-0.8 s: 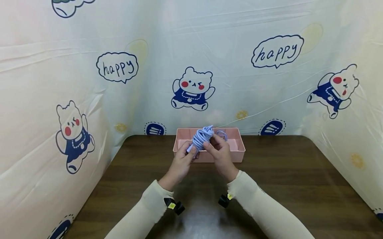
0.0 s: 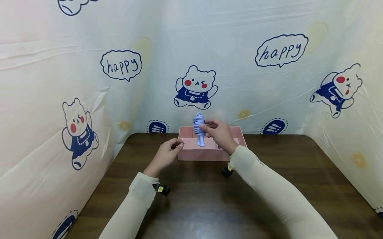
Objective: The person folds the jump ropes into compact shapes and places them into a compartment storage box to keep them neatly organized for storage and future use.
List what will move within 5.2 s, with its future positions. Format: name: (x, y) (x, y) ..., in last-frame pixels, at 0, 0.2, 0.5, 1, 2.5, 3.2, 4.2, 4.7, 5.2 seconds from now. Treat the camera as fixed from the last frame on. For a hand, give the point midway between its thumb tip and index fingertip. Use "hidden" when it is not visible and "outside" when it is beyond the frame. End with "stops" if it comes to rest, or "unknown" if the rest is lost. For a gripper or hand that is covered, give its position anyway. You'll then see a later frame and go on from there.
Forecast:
bundled light blue jump rope: (199, 128) (198, 127) (197, 127) (194, 127) (186, 139) (185, 141) stops
left hand: (178, 144) (174, 145) (171, 145) stops
right hand: (196, 124) (194, 122) (193, 122) (188, 122) (179, 135) (179, 139) (179, 138) (184, 135) (181, 138)

